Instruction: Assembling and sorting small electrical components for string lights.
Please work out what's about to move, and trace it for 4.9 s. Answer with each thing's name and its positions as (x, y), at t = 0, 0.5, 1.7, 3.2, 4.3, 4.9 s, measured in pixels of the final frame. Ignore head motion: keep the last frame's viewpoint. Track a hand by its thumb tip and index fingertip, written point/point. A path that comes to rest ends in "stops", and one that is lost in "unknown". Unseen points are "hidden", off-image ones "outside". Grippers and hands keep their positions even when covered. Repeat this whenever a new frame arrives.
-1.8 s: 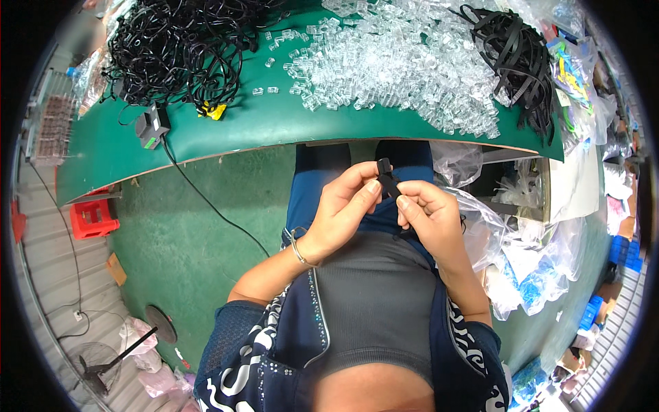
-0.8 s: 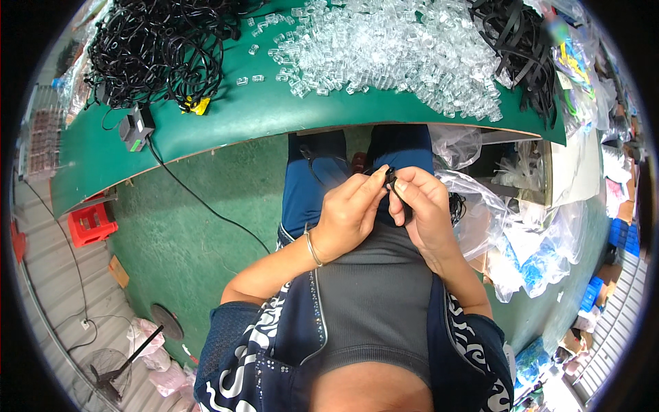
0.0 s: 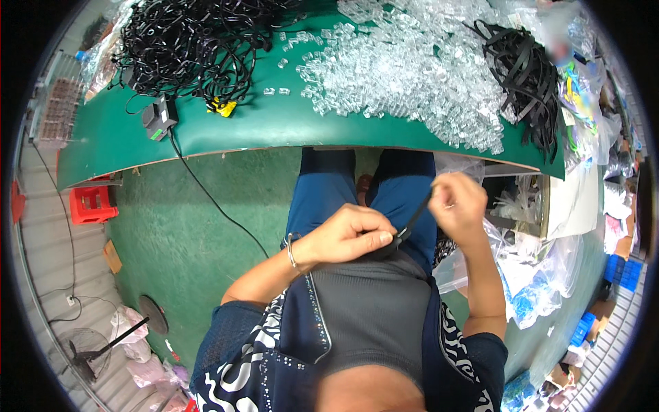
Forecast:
black rubber strap: (417, 214) (443, 229) (368, 185) (391, 193) (410, 160) (429, 154)
thin black plastic frame with end clips: (385, 250) (392, 263) (351, 245) hidden hidden (392, 176)
small clear plastic strap slider: (269, 92) (269, 92) (269, 92) (377, 181) hidden hidden
left hand: (388, 238)/(390, 238) (382, 260)/(385, 255) (354, 213)/(359, 220) (372, 184)/(379, 182) (368, 23)/(382, 19) (394, 107)/(404, 121)
right hand: (440, 188)/(440, 186) (513, 165)/(502, 174) (381, 167)/(383, 161) (397, 198)/(400, 198) (417, 177)/(422, 165) (429, 170)/(433, 153)

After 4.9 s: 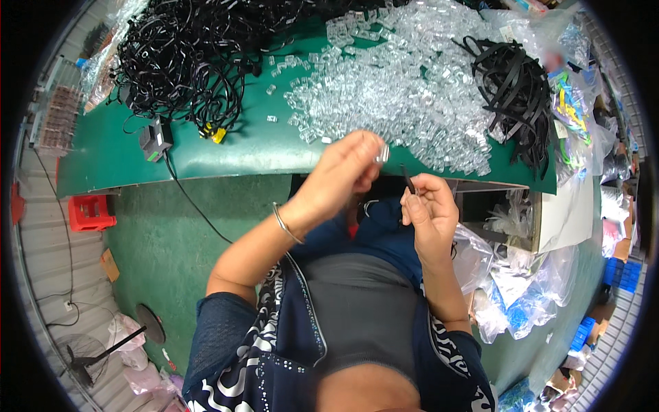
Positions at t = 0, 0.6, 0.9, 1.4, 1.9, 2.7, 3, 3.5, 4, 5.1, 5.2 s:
black rubber strap: (409, 182) (396, 215) (391, 215) (370, 212) (378, 205) (360, 230) (367, 229) (369, 232) (359, 235) (366, 254) (367, 245)
thin black plastic frame with end clips: (373, 204) hidden hidden hidden hidden (361, 203) (357, 200) (352, 196) (347, 192) (341, 210) (341, 214)
small clear plastic strap slider: hidden (394, 212) (388, 213) (380, 213) (375, 220) (369, 229) (361, 229) (357, 231) hidden hidden hidden
clear plastic buckle: (382, 153) (369, 196) (362, 196) (355, 206) (361, 208) (348, 243) (346, 244) (346, 247) (340, 230) hidden hidden
left hand: (372, 140)/(384, 151) (356, 183)/(371, 191) (350, 182)/(364, 191) (341, 191)/(357, 196) (362, 211)/(364, 200) (349, 221)/(349, 232) (353, 230)/(350, 235) (356, 226)/(357, 227) (360, 245)/(357, 233) (353, 250)/(353, 261) (352, 240)/(356, 254)
right hand: (409, 198)/(414, 180) (384, 216)/(390, 203) (380, 217)/(383, 206) (371, 220)/(369, 205) (373, 215)/(379, 209) (363, 237)/(369, 221) (360, 237)/(366, 222) (356, 238)/(362, 221) (367, 235)/(370, 235) (370, 249)/(374, 261) (371, 246)/(377, 253)

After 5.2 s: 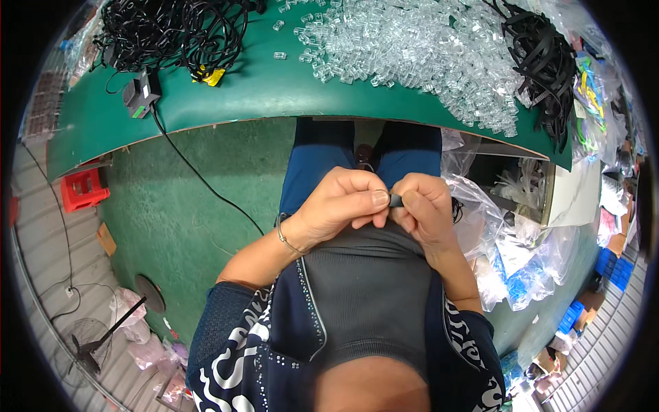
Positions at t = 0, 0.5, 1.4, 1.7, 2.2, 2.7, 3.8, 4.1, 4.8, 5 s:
black rubber strap: (395, 201) (403, 192) (389, 181) (334, 176) hidden hidden hidden hidden hidden hidden
thin black plastic frame with end clips: (366, 163) hidden hidden (376, 195) (352, 170) (328, 145) (387, 190) (403, 159) (386, 159) (391, 160)
clear plastic buckle: hidden hidden (365, 175) (250, 155) (360, 154) (291, 141) (355, 170) (364, 145) (378, 174) (349, 159)
black rubber strap: hidden hidden hidden hidden hidden hidden (589, 92) (562, 168) (405, 170) (418, 172)
left hand: (380, 194)/(384, 211) (381, 193)/(387, 203) (349, 172)/(355, 168) (244, 145)/(263, 148) (382, 168)/(383, 176) (311, 155)/(330, 142) (376, 187)/(386, 188) (385, 159)/(394, 166) (392, 182)/(398, 168) (377, 166)/(389, 152)
right hand: (399, 201)/(405, 210) (386, 206)/(391, 180) (384, 192)/(387, 169) (383, 196)/(383, 180) (340, 236)/(339, 228) (365, 189)/(364, 179) (591, 84)/(587, 72) (571, 160)/(565, 137) (396, 174)/(397, 158) (413, 176)/(413, 168)

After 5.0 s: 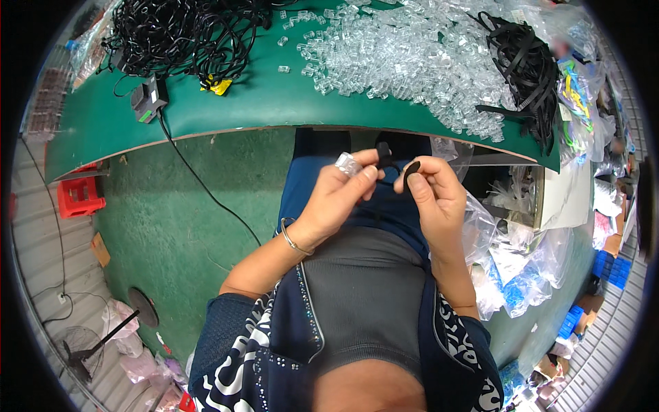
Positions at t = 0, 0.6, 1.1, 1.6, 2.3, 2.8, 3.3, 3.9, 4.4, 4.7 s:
thin black plastic frame with end clips: (386, 165) (344, 159) (324, 169) (386, 217) (395, 234) (370, 235) (339, 177) (337, 168) (354, 165) (364, 163)
clear plastic buckle: (347, 165) (364, 202) (371, 212) (358, 212) (364, 223) (361, 185) (313, 144) (255, 90) (324, 131) (327, 136)
black rubber strap: (411, 173) (399, 201) (402, 205) (395, 212) (443, 202) (397, 162) (423, 152) (386, 162) stops
small clear plastic strap slider: (283, 69) (283, 69) (283, 69) (283, 69) (283, 69) (283, 69) (283, 69) (303, 88) (371, 139) (376, 145)
left hand: (373, 170)/(384, 158) (382, 191)/(389, 169) (386, 194)/(392, 171) (378, 217)/(383, 211) (386, 241)/(390, 230) (382, 201)/(381, 203) (329, 141)/(335, 126) (294, 93)/(295, 94) (361, 149)/(359, 132) (367, 155)/(368, 136)
right hand: (406, 177)/(406, 170) (398, 182)/(391, 184) (412, 183)/(403, 185) (401, 208)/(399, 202) (500, 160)/(484, 160) (392, 173)/(396, 174) (417, 156)/(409, 153) (392, 170)/(391, 168) (396, 165)/(402, 164) (397, 167)/(402, 168)

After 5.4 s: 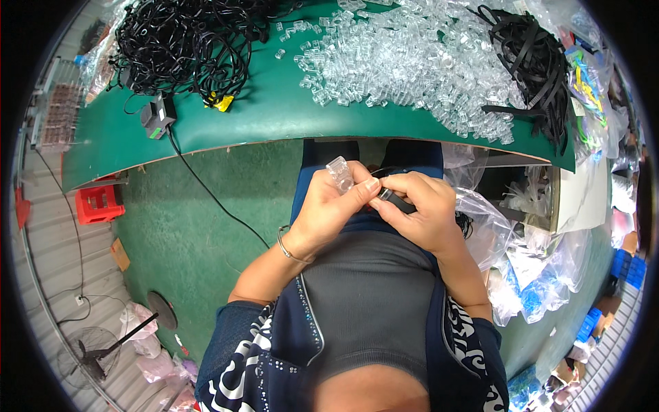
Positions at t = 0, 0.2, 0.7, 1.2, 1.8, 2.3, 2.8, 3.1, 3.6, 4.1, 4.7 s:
thin black plastic frame with end clips: (389, 169) (394, 170) (398, 188) hidden hidden hidden hidden hidden (381, 172) (380, 186) (349, 183)
clear plastic buckle: (340, 173) (329, 164) (379, 174) (377, 191) (370, 185) (377, 194) (365, 217) (360, 221) (353, 203) (356, 206) (351, 229)
black rubber strap: (399, 202) (394, 195) (409, 167) (394, 194) (396, 192) (395, 196) (384, 206) (390, 205) (375, 202) (373, 206) hidden
small clear plastic strap slider: (385, 194) (405, 201) hidden hidden (396, 192) (392, 197) (388, 202) (386, 205) hidden hidden hidden
left hand: (375, 182)/(373, 192) (364, 172)/(363, 184) (377, 190)/(389, 173) (365, 177)/(372, 189) (358, 175)/(368, 185) (374, 186)/(377, 186) (368, 202)/(365, 208) (370, 202)/(365, 208) (379, 210)/(374, 195) (380, 217)/(373, 204) (377, 239)/(371, 245)
right hand: (377, 202)/(389, 186) (390, 201)/(404, 193) (417, 180)/(416, 164) (391, 202)/(393, 188) (389, 195)/(392, 182) (417, 194)/(403, 205) (378, 214)/(381, 195) (380, 212)/(384, 196) (389, 203)/(398, 199) (381, 209)/(387, 221) (379, 224)/(389, 239)

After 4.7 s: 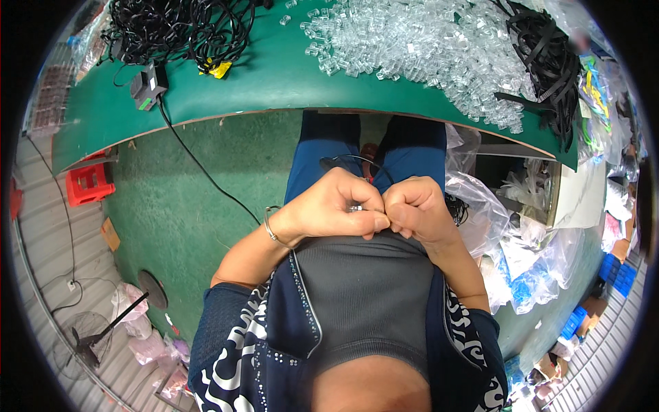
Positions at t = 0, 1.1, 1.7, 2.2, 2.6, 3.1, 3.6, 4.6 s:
clear plastic buckle: (355, 208) hidden (366, 191) (336, 160) (304, 177) (311, 195) (314, 186) (235, 255)
black rubber strap: hidden (394, 189) (389, 177) (343, 139) (320, 156) (339, 184) (339, 177) (262, 255)
small clear plastic strap slider: hidden (384, 192) (385, 178) (342, 140) (318, 158) (335, 185) (334, 178) (248, 254)
left hand: (383, 221)/(376, 227) (373, 192)/(380, 203) (361, 182)/(370, 193) (322, 162)/(340, 158) (295, 181)/(316, 176) (300, 192)/(315, 198) (306, 185)/(322, 188) (420, 173)/(428, 166)
right hand: (386, 204)/(395, 221) (377, 207)/(383, 178) (379, 192)/(382, 166) (332, 194)/(335, 179) (334, 168)/(328, 125) (336, 199)/(322, 174) (340, 192)/(325, 165) (237, 72)/(223, 59)

